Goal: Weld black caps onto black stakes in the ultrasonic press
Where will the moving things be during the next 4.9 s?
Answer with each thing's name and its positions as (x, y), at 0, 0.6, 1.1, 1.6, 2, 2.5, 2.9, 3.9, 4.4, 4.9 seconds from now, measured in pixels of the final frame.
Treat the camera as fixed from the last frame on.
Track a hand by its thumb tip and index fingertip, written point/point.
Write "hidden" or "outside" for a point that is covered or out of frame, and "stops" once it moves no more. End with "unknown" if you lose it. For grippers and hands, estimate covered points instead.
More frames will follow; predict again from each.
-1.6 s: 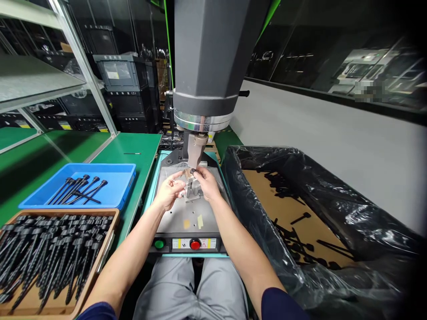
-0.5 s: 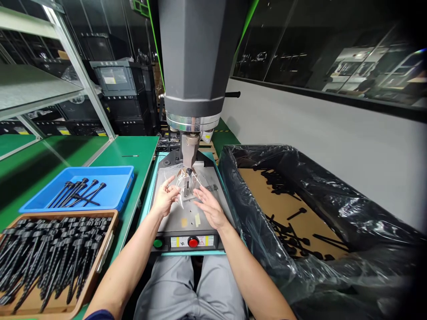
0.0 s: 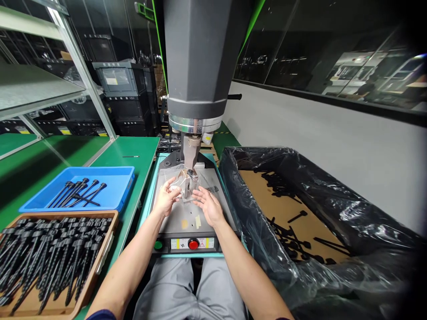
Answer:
black stake with cap: (188, 182) (188, 182) (188, 182) (188, 182) (188, 182) (188, 182) (188, 182) (190, 181) (192, 181) (200, 229)
left hand: (182, 188)/(175, 178) (176, 191)/(168, 183) (156, 239)/(144, 225) (155, 243)/(147, 227) (155, 243)/(147, 227) (177, 207)/(170, 196) (188, 196)/(184, 192) (187, 192)/(180, 181) (186, 191)/(179, 179) (182, 201)/(176, 193)
right hand: (206, 190)/(198, 188) (198, 209)/(195, 206) (230, 239)/(239, 227) (230, 242)/(239, 230) unknown

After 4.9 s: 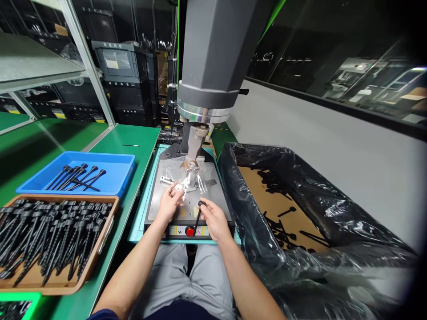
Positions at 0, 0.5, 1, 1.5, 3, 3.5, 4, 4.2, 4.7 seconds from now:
black stake with cap: (197, 218) (200, 214) (196, 211) (122, 235) hidden hidden hidden hidden hidden
black stake: hidden hidden hidden hidden hidden hidden (264, 202) (274, 199) (193, 236)
black cap: hidden hidden hidden hidden hidden (11, 319) (108, 253) (139, 232) (185, 223)
left hand: (183, 190)/(176, 183) (198, 222)/(197, 210) (198, 224)/(200, 222) (121, 247)/(125, 239) outside (14, 316)/outside unknown
right hand: (202, 205)/(200, 199) (198, 214)/(203, 207) (197, 216)/(199, 203) (179, 227)/(180, 215) unknown

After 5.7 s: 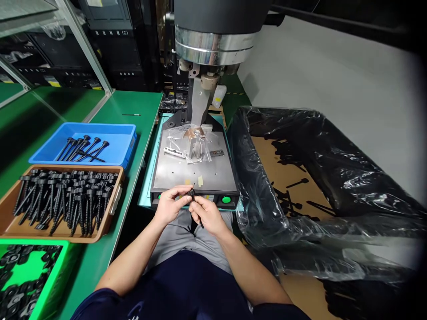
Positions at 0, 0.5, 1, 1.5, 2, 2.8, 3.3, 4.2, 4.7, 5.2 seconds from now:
clear plastic film: (190, 143) (190, 143) (192, 145) (197, 147) (199, 142) (194, 146) stops
black stake: (197, 209) (204, 203) (195, 183) (199, 150) (197, 142) (193, 141) stops
black cap: (191, 192) (201, 185) (192, 165) (195, 149) (199, 132) (196, 131) stops
left hand: (191, 198)/(191, 191) (185, 169)/(181, 161) (189, 147)/(179, 137) (197, 148)/(180, 134) (197, 143)/(178, 128) (195, 146)/(178, 131) (193, 147)/(176, 134) (195, 149)/(181, 136) stops
right hand: (193, 201)/(190, 204) (202, 184)/(198, 182) (191, 166)/(190, 163) (202, 147)/(201, 139) (197, 133)/(194, 130) (199, 133)/(197, 128) (203, 131)/(198, 129) (211, 146)/(212, 141) (213, 150)/(214, 146) (203, 160)/(202, 158)

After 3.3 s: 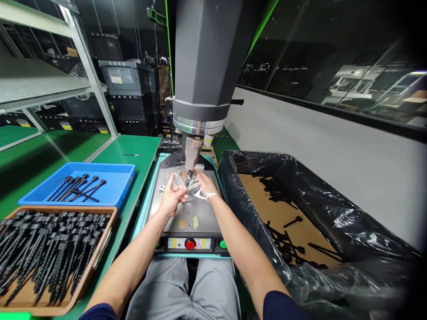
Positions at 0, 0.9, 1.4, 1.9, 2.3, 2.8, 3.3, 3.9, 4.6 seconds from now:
left hand: (188, 188)/(173, 174) (190, 190)/(177, 176) (192, 190)/(178, 175) (190, 189)/(176, 176) (184, 193)/(172, 182) (155, 236)/(146, 221) (152, 241)/(146, 225) (151, 233)/(148, 223) (188, 194)/(184, 187)
right hand: (196, 173)/(193, 170) (204, 186)/(205, 181) (206, 189)/(208, 185) (198, 199)/(197, 197) (204, 222)/(202, 225) (226, 239)/(231, 226) (226, 244)/(237, 230) (224, 245)/(238, 231) (204, 225)/(204, 219)

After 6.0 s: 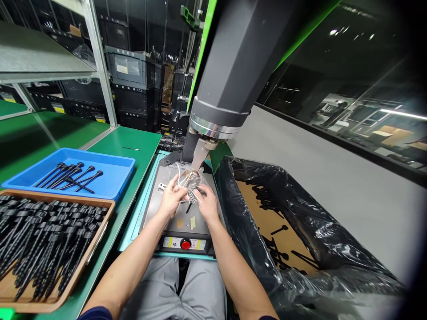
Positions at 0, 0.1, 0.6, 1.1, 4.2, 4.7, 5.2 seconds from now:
black stake: (191, 201) (193, 211) (205, 220) (204, 219) hidden hidden hidden
black cap: (198, 188) (198, 196) (205, 216) (206, 213) hidden hidden hidden
black stake: hidden hidden hidden hidden hidden (248, 230) (195, 234)
black cap: hidden hidden hidden hidden hidden (173, 224) (192, 230)
left hand: (189, 188)/(178, 175) (188, 189)/(177, 176) (176, 199)/(167, 188) (201, 229)/(200, 226) unknown
right hand: (195, 190)/(196, 188) (195, 198)/(196, 196) (199, 222)/(202, 212) (202, 219)/(205, 210) (249, 230)/(253, 228) (246, 232)/(247, 225) (190, 236)/(192, 234)

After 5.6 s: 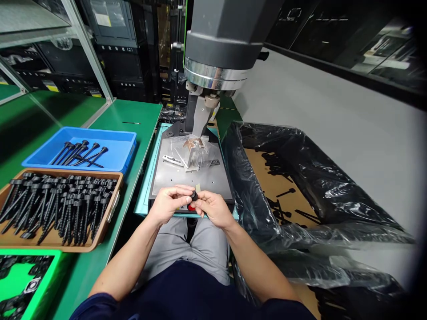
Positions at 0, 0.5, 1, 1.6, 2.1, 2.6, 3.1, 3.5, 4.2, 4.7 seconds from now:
black stake: (196, 200) (194, 200) (195, 198) (199, 203) (198, 200) (186, 184) (197, 158) (195, 149) (193, 151) (193, 152)
black cap: (193, 195) (192, 196) (194, 194) (195, 188) (194, 184) (197, 166) (200, 149) (198, 142) stops
left hand: (191, 200)/(190, 195) (190, 200)/(190, 197) (192, 199)/(192, 195) (194, 193)/(198, 188) (183, 158)/(179, 152) (192, 158)/(187, 149) (194, 155)/(181, 142) (192, 152)/(179, 140) (193, 154)/(180, 141) (199, 159)/(184, 147)
right hand: (194, 200)/(192, 202) (193, 200)/(193, 203) (194, 198)/(195, 201) (199, 190)/(195, 187) (195, 182)/(193, 182) (188, 167)/(187, 166) (200, 153)/(201, 147) (195, 145)/(196, 141) (196, 145)/(198, 140) (204, 152)/(205, 146)

